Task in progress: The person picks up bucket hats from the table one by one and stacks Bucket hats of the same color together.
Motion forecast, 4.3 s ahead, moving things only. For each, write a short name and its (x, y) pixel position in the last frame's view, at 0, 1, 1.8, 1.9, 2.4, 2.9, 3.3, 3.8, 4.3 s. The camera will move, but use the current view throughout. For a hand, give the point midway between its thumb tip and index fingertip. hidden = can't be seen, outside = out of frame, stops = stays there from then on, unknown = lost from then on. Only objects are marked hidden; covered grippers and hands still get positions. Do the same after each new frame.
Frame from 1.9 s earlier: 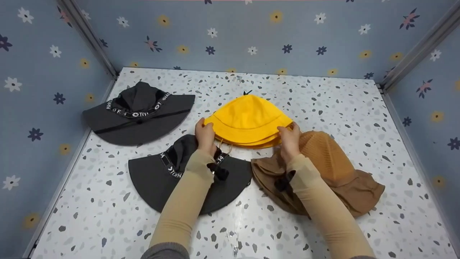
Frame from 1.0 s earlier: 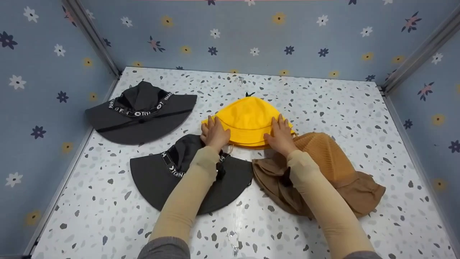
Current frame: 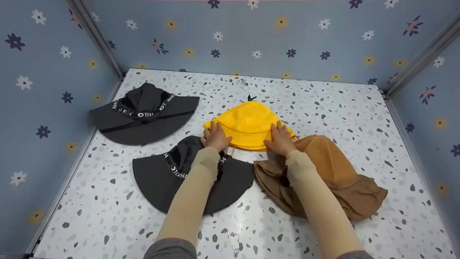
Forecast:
dark gray bucket hat with lettered band: (144, 116) (144, 116) (144, 116) (145, 114) (149, 113) (151, 112) (163, 107) (193, 94) (219, 101)

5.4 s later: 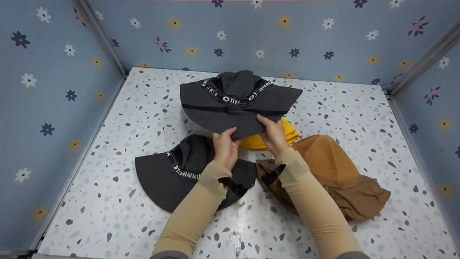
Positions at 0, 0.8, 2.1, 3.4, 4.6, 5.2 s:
dark gray bucket hat with lettered band: (238, 104) (242, 108) (242, 110) (244, 116) (231, 125) (224, 136)
left hand: (223, 120) (216, 113) (212, 113) (205, 113) (167, 108) (153, 109)
right hand: (254, 107) (259, 112) (263, 114) (271, 114) stops

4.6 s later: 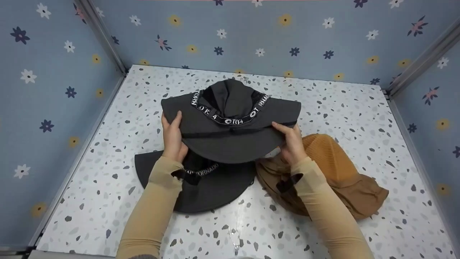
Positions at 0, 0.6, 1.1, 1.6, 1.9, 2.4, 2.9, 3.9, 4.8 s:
dark gray bucket hat with lettered band: (231, 123) (224, 134) (213, 148) (201, 162) stops
left hand: (167, 105) (153, 106) (151, 123) (145, 136) (145, 140) (158, 142) (181, 149) (183, 156) (184, 152)
right hand: (271, 114) (274, 114) (265, 123) (252, 135) (249, 139) (248, 141) (233, 152) (230, 160) unknown

